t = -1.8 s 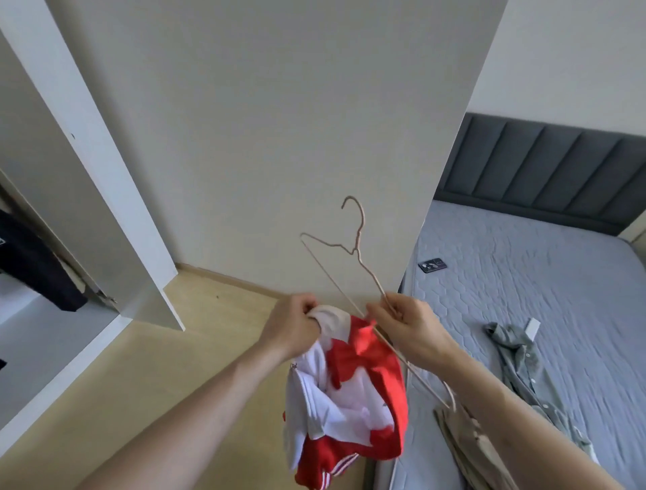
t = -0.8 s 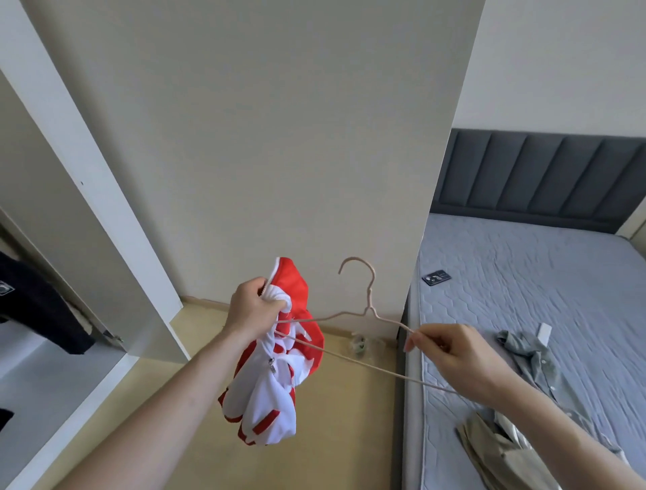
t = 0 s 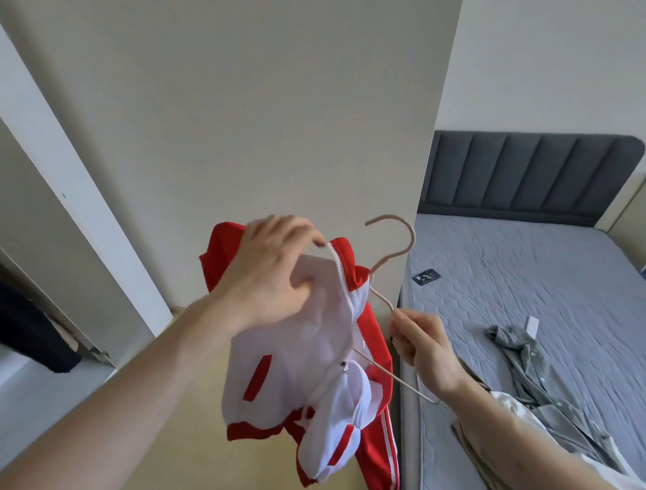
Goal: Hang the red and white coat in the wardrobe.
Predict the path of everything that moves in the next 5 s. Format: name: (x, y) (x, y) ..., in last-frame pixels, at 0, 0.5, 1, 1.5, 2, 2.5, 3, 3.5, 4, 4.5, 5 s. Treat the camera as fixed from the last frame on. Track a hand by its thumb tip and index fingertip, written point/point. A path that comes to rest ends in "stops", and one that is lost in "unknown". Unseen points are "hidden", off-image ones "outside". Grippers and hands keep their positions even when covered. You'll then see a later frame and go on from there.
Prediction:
red and white jacket: (303, 349) (294, 329) (269, 320) (285, 327) (337, 299) (334, 309) (365, 317) (367, 319) (338, 340) (244, 346) (153, 354)
pink wire hanger: (373, 288) (374, 255) (361, 224) (304, 247) (324, 206) (378, 206) (379, 214) (380, 228) (336, 261) (228, 271) (147, 280)
left hand: (307, 277)/(320, 250) (299, 235)/(279, 237) (292, 208)/(268, 212) (241, 239)/(227, 250) (281, 246)/(289, 252) (310, 223)/(322, 211) (300, 263)/(300, 258) (377, 343)/(374, 340) (353, 359)/(356, 355) (207, 372)/(214, 372) (94, 401)/(93, 411)
right hand: (392, 311)/(405, 343) (431, 335)/(419, 329) (341, 332)/(342, 342) (427, 274)/(428, 274) (320, 301)/(326, 301) (397, 259)/(402, 236) (407, 237)/(418, 267) (413, 249)/(412, 277) (367, 278)/(388, 299) (261, 289)/(281, 295) (178, 298)/(194, 312)

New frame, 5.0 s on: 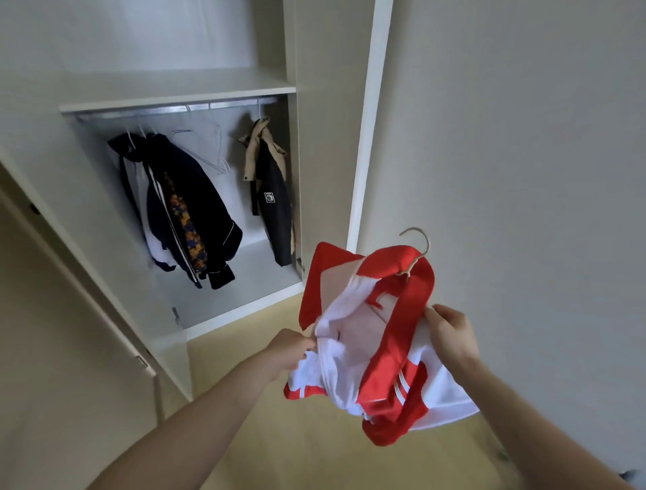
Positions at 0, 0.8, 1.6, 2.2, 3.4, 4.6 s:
red and white jacket: (376, 343) (319, 290) (308, 220) (295, 218) (301, 216) (317, 230)
pink wire hanger: (407, 273) (330, 226) (286, 168) (270, 175) (273, 177) (276, 189)
left hand: (317, 344)/(313, 351) (280, 277)/(277, 283) (290, 199)/(290, 196) (284, 197)/(283, 191) (283, 193)/(283, 189) (293, 209)/(293, 214)
right hand: (424, 309)/(431, 333) (346, 245)/(351, 263) (296, 198)/(294, 194) (287, 200)/(286, 196) (291, 196)/(291, 200) (292, 194)/(310, 209)

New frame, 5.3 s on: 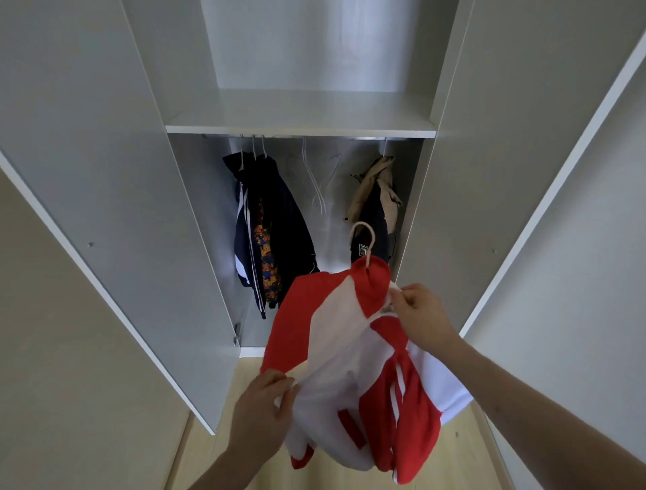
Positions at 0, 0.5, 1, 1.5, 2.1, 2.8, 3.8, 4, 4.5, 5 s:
red and white jacket: (363, 369) (366, 338) (294, 248) (300, 210) (329, 174) (332, 171) (328, 159) stops
pink wire hanger: (367, 261) (317, 256) (314, 212) (343, 172) hidden hidden hidden hidden hidden hidden
white wire hanger: hidden hidden hidden hidden hidden hidden hidden hidden (313, 191) (330, 182)
left hand: (294, 388)/(296, 390) (308, 284)/(299, 248) (303, 230)/(306, 230) (286, 161)/(291, 154) (295, 117)/(290, 113) stops
right hand: (396, 287)/(402, 320) (358, 292)/(369, 291) (368, 265)/(382, 287) (361, 222)/(357, 238) (363, 182)/(356, 190) (370, 179)/(366, 188) (328, 184)/(327, 184) (321, 182)/(320, 183) (316, 185)/(312, 190) (321, 193)/(330, 188)

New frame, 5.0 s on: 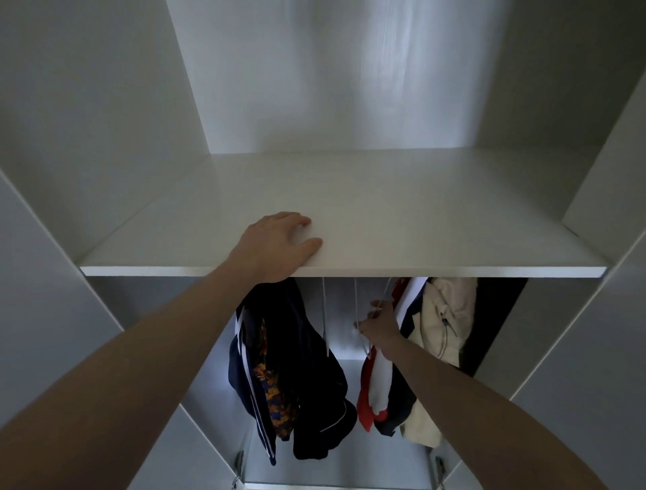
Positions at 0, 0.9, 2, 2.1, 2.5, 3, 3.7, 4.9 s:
white wire hanger: (371, 303) (367, 306) (358, 304) (357, 305) (350, 302) (360, 306) (363, 303) (446, 437)
white wire hanger: hidden hidden (342, 305) (338, 305) (333, 311) (326, 308) (341, 298) (378, 313)
left hand: (317, 236)/(308, 217) (317, 236)/(307, 218) (381, 343)/(383, 345) (383, 343)/(387, 347) (355, 347)/(368, 356) (356, 351)/(367, 361) (341, 347)/(345, 361) (363, 426)/(364, 407)
right hand: (358, 325)/(372, 309) (370, 327)/(386, 295) (362, 314)/(355, 316) (360, 313)/(353, 315) (359, 299)/(354, 302) (363, 299)/(356, 305) (371, 285)/(372, 285) outside

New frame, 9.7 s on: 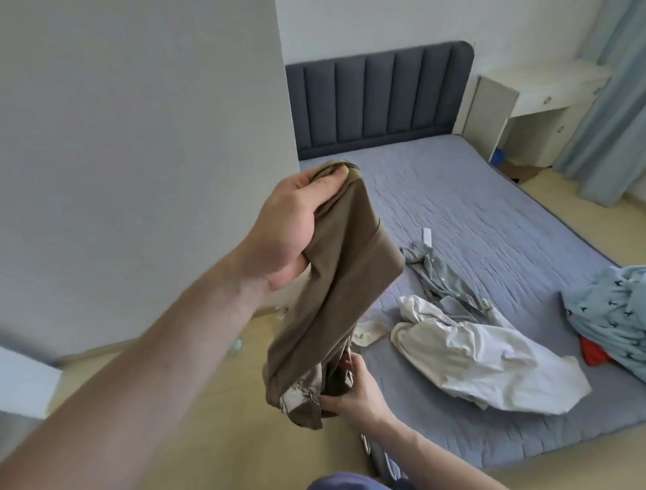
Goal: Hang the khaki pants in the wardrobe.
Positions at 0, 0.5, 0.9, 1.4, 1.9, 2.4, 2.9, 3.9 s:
white wire hanger: (348, 359) (307, 332) (358, 234) (345, 195) (367, 207) (408, 203) (383, 218) (340, 257)
khaki garment: (328, 298) (256, 281) (317, 347) (341, 343) (358, 338) (316, 316) (235, 339) (257, 316)
left hand: (343, 175)/(361, 190) (178, 96)/(204, 108) (181, 275)/(183, 287) (318, 324)/(305, 305) (312, 265)/(310, 278) (279, 232)/(271, 261) (215, 213)/(230, 225) (196, 189)/(202, 211)
right hand: (312, 402)/(333, 364) (298, 344)/(296, 354) (351, 282)/(367, 297) (345, 239)/(361, 253) (364, 254)/(384, 262) (395, 247)/(403, 249) (421, 237)/(389, 244) (385, 275)/(362, 299)

